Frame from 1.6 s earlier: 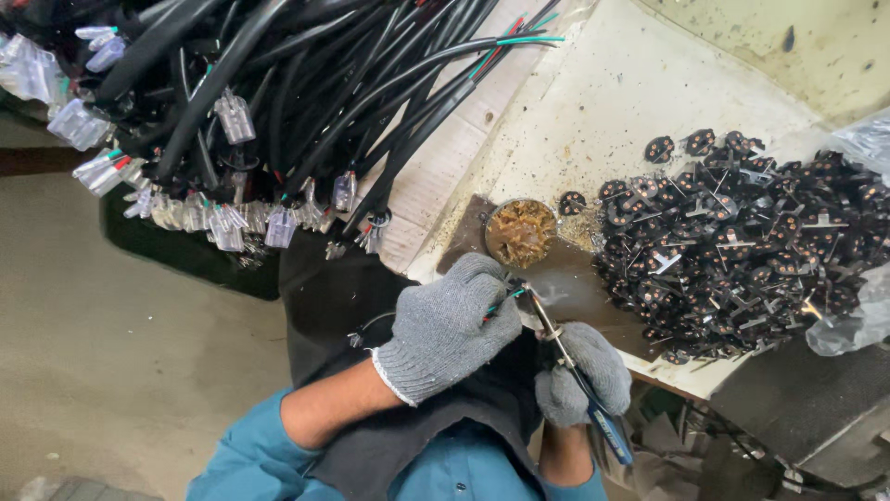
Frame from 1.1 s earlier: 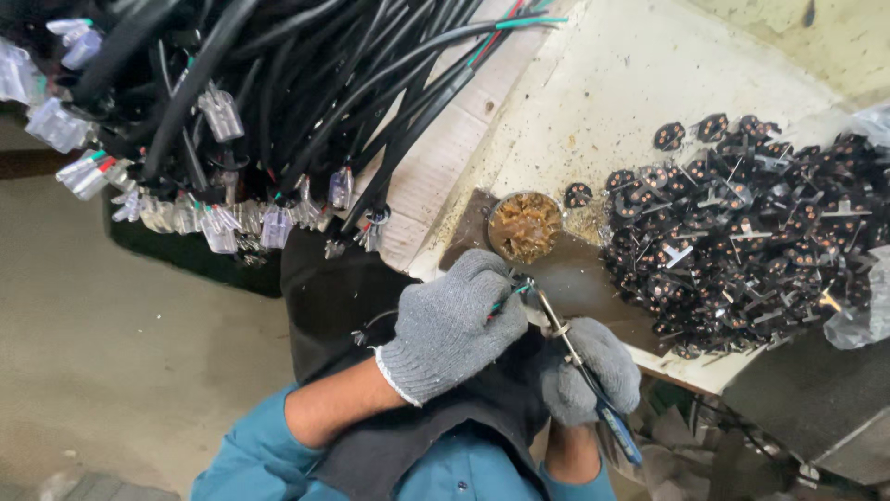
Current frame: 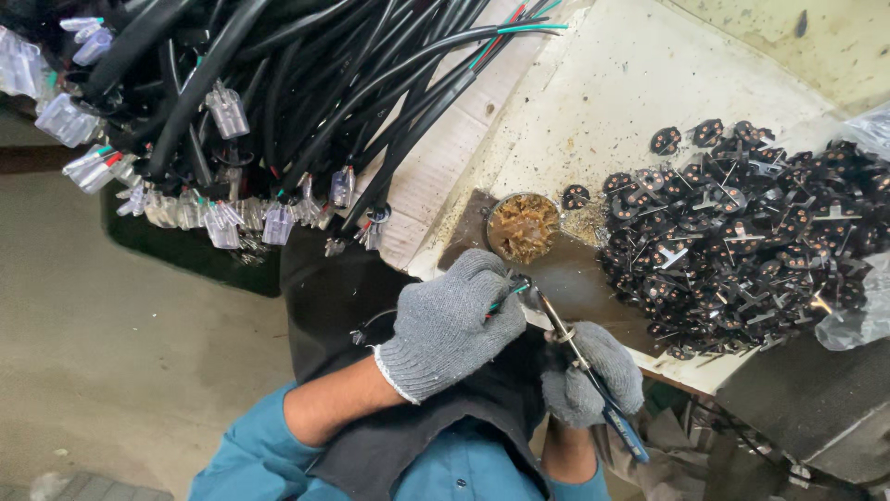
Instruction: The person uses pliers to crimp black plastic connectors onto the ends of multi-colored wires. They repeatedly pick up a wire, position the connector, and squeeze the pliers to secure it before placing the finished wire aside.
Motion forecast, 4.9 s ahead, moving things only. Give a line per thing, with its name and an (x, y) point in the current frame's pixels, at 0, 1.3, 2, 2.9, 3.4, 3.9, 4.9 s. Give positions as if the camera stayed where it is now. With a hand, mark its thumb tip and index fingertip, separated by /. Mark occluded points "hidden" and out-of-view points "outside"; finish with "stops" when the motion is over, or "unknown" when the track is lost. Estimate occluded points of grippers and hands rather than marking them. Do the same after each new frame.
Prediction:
blue-handled soldering iron: (592, 377) (606, 361) (569, 359) (572, 344) (565, 365) (595, 339) (600, 327)
black cable with red and green wires: (496, 306) (458, 316) (472, 299) (487, 300) (501, 319) (516, 331) (463, 266)
left hand: (519, 306)/(505, 289) (481, 313)/(466, 305) (491, 294)/(476, 284) (503, 300)/(486, 289) (498, 345)/(505, 317) (516, 360)/(514, 336) (486, 270)/(470, 265)
right hand: (572, 355)/(577, 335) (594, 357)/(632, 324) (563, 351)/(579, 328) (550, 331)/(558, 300) (533, 349)/(574, 342) (532, 334)/(596, 300) (560, 300)/(622, 304)

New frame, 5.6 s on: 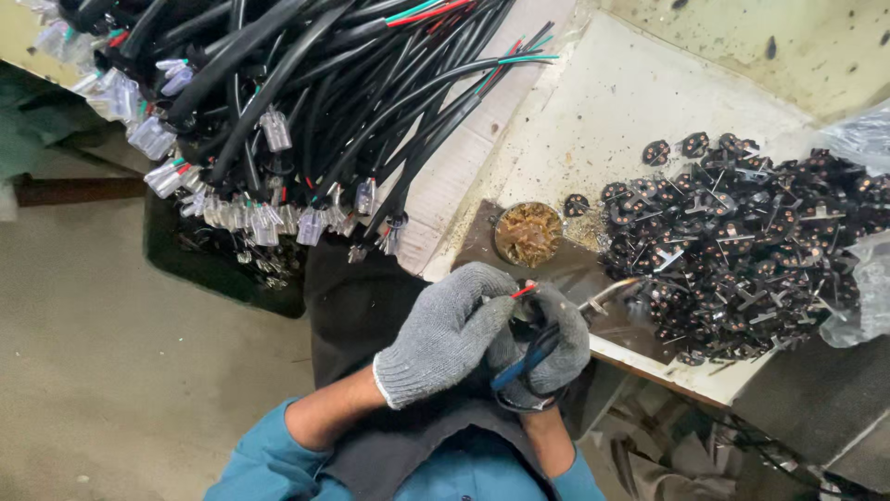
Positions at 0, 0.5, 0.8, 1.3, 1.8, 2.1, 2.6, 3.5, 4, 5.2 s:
blue-handled soldering iron: (552, 334) (552, 327) (549, 333) (546, 325) (538, 326) (537, 332) (539, 325) (596, 351) (581, 369) (585, 373)
black cable with red and green wires: (506, 296) (507, 294) (508, 292) (494, 287) (496, 272) (488, 290) (492, 281) (497, 296) stops
left hand: (503, 305)/(506, 293) (504, 311)/(506, 289) (504, 306)/(506, 286) (503, 301)/(493, 274) (507, 286)/(498, 274) (502, 297)/(497, 280) (510, 291)/(494, 277) (517, 307)/(495, 292) (523, 314)/(499, 294) (524, 315)/(502, 288)
right hand: (508, 314)/(535, 294) (520, 301)/(554, 291) (507, 302)/(532, 291) (502, 299)/(529, 289) (511, 306)/(530, 289) (513, 311)/(526, 293) (506, 299)/(528, 290) (570, 337)/(585, 305) (558, 338)/(559, 322) (556, 346)/(561, 324)

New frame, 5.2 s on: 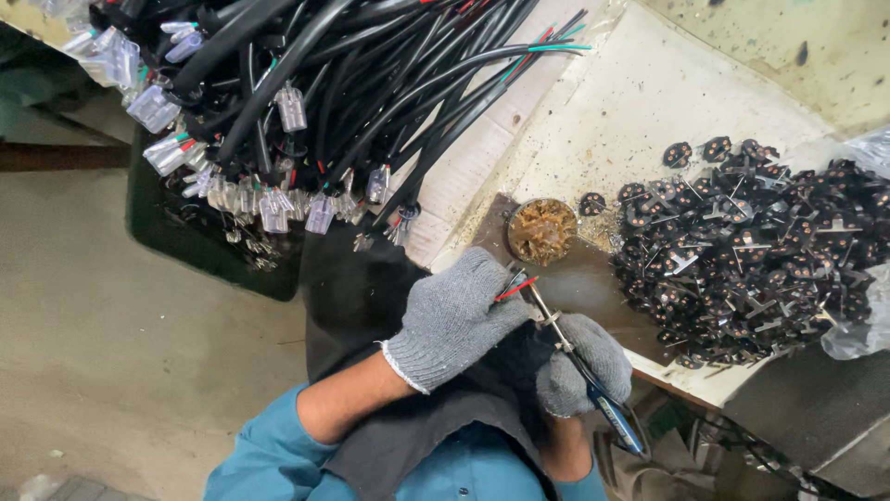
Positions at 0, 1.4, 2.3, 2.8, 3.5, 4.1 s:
blue-handled soldering iron: (584, 370) (665, 381) (629, 298) (604, 309) (622, 336) (621, 311)
small round black connector: (591, 205) (591, 205) (604, 258) (589, 273) stops
right hand: (558, 343)/(562, 320) (629, 321)/(670, 317) (605, 258)/(623, 241) (578, 295)/(593, 274) (595, 306)/(617, 291) (580, 285)/(633, 270)

